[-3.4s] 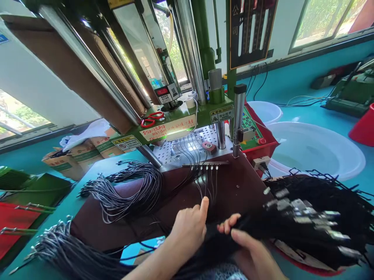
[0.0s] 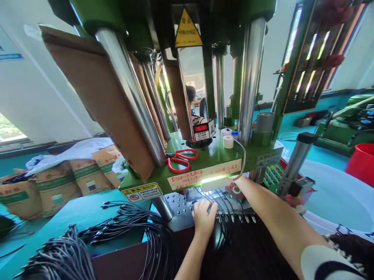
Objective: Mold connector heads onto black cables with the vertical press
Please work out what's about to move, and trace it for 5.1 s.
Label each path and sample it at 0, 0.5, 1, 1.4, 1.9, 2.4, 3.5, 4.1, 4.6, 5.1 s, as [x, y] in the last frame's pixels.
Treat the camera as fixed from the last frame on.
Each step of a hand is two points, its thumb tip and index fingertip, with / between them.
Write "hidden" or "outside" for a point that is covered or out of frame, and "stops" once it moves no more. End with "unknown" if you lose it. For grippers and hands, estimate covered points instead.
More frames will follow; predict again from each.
small set of black cables with molded heads: [222, 222] [228, 219] outside outside [118, 232] hidden hidden hidden hidden hidden
small set of black cables with metal plugs: [245, 237] [245, 237] [245, 237] [245, 237] [245, 237] [245, 237] [221, 212] [220, 207] [219, 213] [219, 219]
metal mold insert bar: hidden hidden hidden [210, 214] [201, 212] [206, 213] hidden hidden hidden hidden
left hand: [214, 203]/[216, 208] [220, 201]/[232, 203] [241, 271]/outside [33, 254]/[35, 271] [123, 210]/[125, 220] [181, 254]/[179, 265] [218, 196]/[221, 199] [202, 191]/[198, 186] [196, 191]/[197, 188] [199, 189]/[200, 187]

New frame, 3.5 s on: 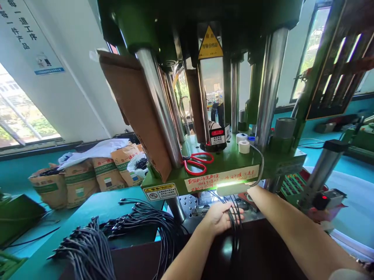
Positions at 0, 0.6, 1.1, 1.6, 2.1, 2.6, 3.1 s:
small set of black cables with metal plugs: [235, 220] [233, 214] [231, 220] [231, 227] [232, 226] [231, 222] [230, 221]
left hand: [232, 202]/[235, 206] [215, 196]/[210, 191] [209, 195]/[209, 193] [211, 194]/[212, 192] [223, 193]/[220, 194] [218, 190]/[218, 188] [222, 194]/[219, 189]

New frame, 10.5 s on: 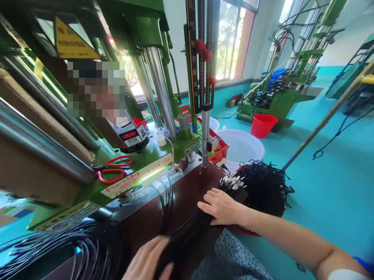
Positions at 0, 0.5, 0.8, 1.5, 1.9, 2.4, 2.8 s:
large bundle of black cables with metal plugs: [187, 236] [210, 212] [216, 207] [215, 207] [215, 206] [213, 202] [212, 201]
right hand: [210, 223]/[200, 205] [234, 208]/[224, 202] [244, 177]/[237, 177] [245, 192]/[239, 194] [226, 208]/[220, 208] [220, 208]/[215, 210] [219, 197]/[212, 197]

